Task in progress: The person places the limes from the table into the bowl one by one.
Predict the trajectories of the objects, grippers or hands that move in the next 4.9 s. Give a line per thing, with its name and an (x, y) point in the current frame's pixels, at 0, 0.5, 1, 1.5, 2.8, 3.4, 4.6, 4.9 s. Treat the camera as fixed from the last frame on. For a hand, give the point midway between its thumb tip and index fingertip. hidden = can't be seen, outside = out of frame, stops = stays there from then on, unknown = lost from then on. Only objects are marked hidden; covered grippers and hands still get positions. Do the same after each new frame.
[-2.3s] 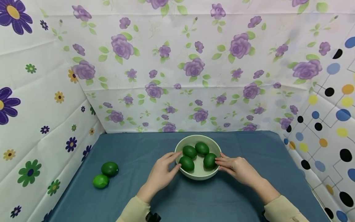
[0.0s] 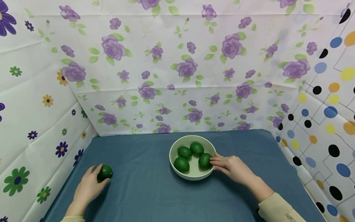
dark green lime: (104, 173) (104, 173) (106, 173) (108, 171) (135, 165) (146, 164) (169, 162) (175, 162)
left hand: (107, 169) (109, 169) (109, 169) (111, 168) (138, 163) (149, 162) (171, 161) (178, 161)

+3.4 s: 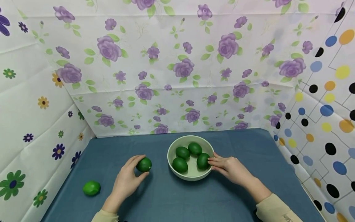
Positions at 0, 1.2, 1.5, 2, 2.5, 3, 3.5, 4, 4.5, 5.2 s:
dark green lime: (144, 165) (166, 162) (173, 163) (180, 163) (184, 163) (187, 163) (189, 164) (191, 166) (192, 168) (194, 169)
left hand: (147, 163) (169, 162) (175, 162) (183, 162) (186, 161) (188, 161) (191, 162) (192, 165) stops

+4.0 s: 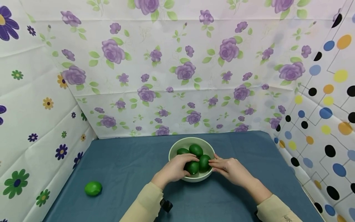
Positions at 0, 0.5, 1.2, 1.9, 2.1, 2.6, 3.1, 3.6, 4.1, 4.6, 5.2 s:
left hand: (193, 166) (192, 167) (193, 168) (192, 166) (191, 165) (191, 165) (190, 162) (188, 161) (186, 161) (181, 159) (169, 159)

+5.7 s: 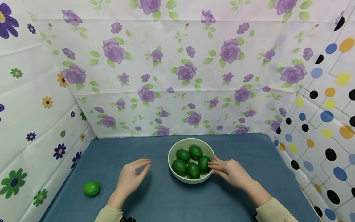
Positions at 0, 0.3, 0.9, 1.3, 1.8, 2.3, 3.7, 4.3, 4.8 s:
bright green lime: (92, 189) (92, 189) (92, 189) (92, 189) (93, 189) (94, 188) (94, 188) (98, 183) (105, 179)
left hand: (151, 162) (139, 165) (115, 171) (105, 178) (99, 181) (99, 183) (98, 187) (102, 182) (108, 176)

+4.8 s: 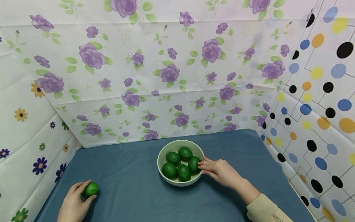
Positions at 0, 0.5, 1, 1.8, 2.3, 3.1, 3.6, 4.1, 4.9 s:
bright green lime: (91, 189) (99, 186) (111, 179) (140, 165) (156, 161) (173, 159) (177, 159) (179, 157) (182, 156)
left hand: (95, 186) (102, 183) (115, 176) (142, 163) (158, 158) (174, 157) (178, 156) (179, 154) (182, 153)

